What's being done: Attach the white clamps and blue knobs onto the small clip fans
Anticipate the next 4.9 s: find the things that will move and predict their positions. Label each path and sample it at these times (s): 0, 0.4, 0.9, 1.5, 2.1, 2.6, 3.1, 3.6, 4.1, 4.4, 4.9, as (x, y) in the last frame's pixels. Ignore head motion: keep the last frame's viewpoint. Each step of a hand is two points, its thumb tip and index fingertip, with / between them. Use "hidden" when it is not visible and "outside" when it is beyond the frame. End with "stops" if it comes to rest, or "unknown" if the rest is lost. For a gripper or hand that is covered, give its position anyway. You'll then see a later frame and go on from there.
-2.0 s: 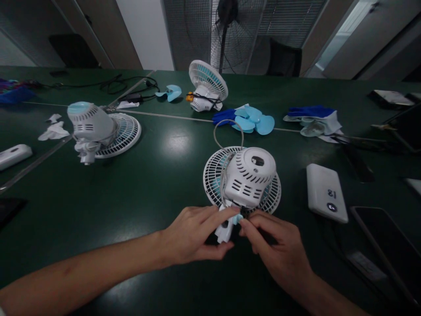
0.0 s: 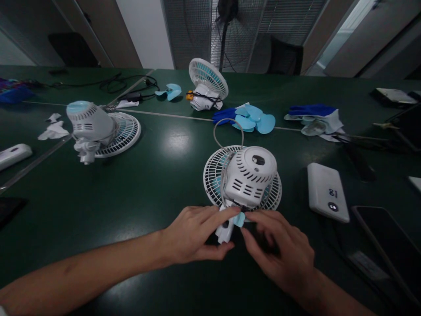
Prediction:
right hand: (248, 227)/(245, 222) (244, 219)/(243, 231) (246, 222)/(245, 228) (244, 227)/(244, 223) (244, 225)/(244, 222) (242, 229)/(240, 224) (244, 220)/(241, 235) (248, 225)/(244, 224) (256, 225)/(242, 217) (256, 224)/(245, 220) (256, 227)/(246, 226)

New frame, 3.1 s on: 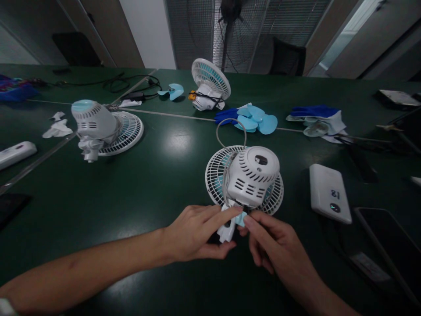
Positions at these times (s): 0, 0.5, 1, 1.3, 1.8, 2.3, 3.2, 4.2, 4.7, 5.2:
right hand: (246, 219)/(242, 235) (250, 225)/(246, 223) (258, 225)/(244, 216) (258, 223)/(247, 220) (258, 226)/(248, 225) (254, 226)/(245, 219) (250, 225)/(247, 217) (253, 222)/(247, 217) (249, 226)/(248, 215) (250, 225)/(245, 220)

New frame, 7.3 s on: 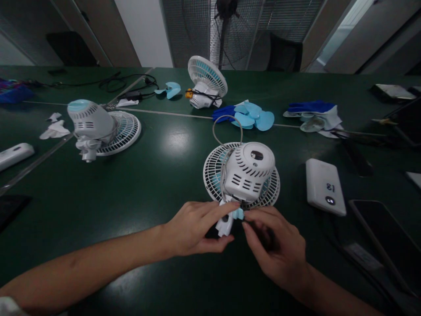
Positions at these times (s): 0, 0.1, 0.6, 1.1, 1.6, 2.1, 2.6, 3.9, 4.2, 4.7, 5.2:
white clip fan with open-top motor housing: (244, 173) (244, 173) (243, 174) (243, 173) (242, 170) (176, 120) (168, 111) stops
small light blue knob: (238, 214) (237, 213) (238, 214) (238, 213) (208, 183) (155, 129) (153, 121) stops
left hand: (229, 240)/(237, 206) (229, 240)/(237, 205) (229, 240)/(237, 205) (228, 239)/(238, 204) (217, 188)/(209, 179) (164, 131)/(153, 127) (133, 141)/(119, 124) (99, 145)/(79, 132) (102, 149)/(91, 145) (115, 140)/(90, 133) (96, 147)/(91, 156)
right hand: (248, 225)/(243, 219) (247, 225)/(240, 216) (245, 213)/(243, 216) (246, 217)/(243, 215) (245, 221)/(249, 234) (243, 224)/(244, 235) (246, 211)/(247, 225) (246, 202)/(246, 217) stops

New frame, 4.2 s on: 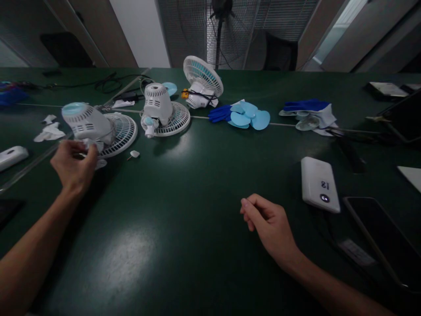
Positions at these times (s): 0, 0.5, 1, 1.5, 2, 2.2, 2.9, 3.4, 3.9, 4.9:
white clip fan with blue dial: (99, 130) (99, 128) (98, 134) (135, 182) (248, 180) (258, 180) stops
white forked plastic clamp: (100, 163) (100, 163) (100, 163) (100, 163) (100, 163) (100, 163) (203, 177) (210, 206) (221, 211) (221, 199)
small white screw knob: (134, 154) (134, 154) (134, 154) (134, 154) (134, 154) (134, 154) (209, 266) (263, 224) (256, 214) (250, 216)
left hand: (97, 151)/(86, 148) (110, 142)/(85, 136) (91, 149)/(86, 158) (123, 218)/(125, 205) (233, 206)/(229, 204) (242, 214)/(235, 206) (190, 186)/(213, 175) (218, 214)/(217, 200) (208, 228)/(226, 222) (208, 218)/(224, 215)
right hand: (241, 202)/(242, 217) (241, 201)/(242, 216) (240, 202)/(241, 216) (236, 212)/(229, 205) (216, 287)/(199, 280) (215, 278)/(198, 268) (216, 264)/(206, 258) (257, 222)/(258, 220) (254, 222)/(254, 216) (250, 223)/(252, 220)

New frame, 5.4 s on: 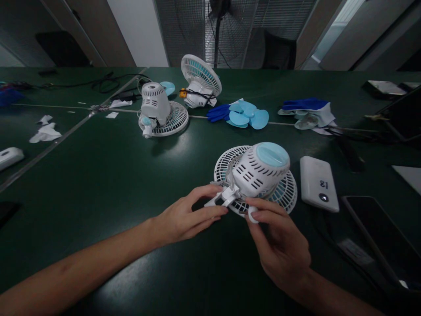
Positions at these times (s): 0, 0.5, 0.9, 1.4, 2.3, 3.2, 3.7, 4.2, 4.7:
white forked plastic clamp: (218, 200) (220, 204) (225, 211) (227, 210) (224, 210) stops
small white screw knob: (253, 214) (250, 214) (251, 216) (244, 211) (240, 212) stops
left hand: (211, 218)/(226, 211) (213, 219)/(226, 205) (215, 228)/(227, 213) (213, 231)/(229, 215) (215, 232)/(235, 222) (216, 234)/(235, 220) (214, 227)/(233, 218) (215, 226)/(231, 216) (213, 224)/(234, 215)
right hand: (253, 223)/(252, 216) (250, 220)/(252, 220) (250, 220)/(251, 224) (252, 219)/(243, 222) (247, 218)/(241, 212) stops

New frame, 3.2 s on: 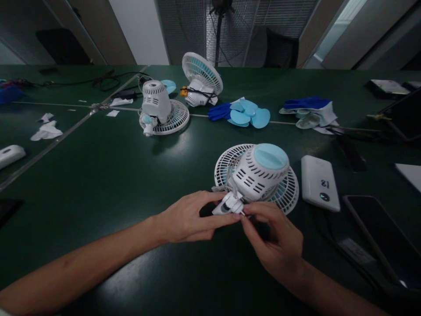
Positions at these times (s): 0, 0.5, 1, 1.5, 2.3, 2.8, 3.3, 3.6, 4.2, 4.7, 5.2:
left hand: (216, 232)/(236, 218) (214, 225)/(233, 217) stops

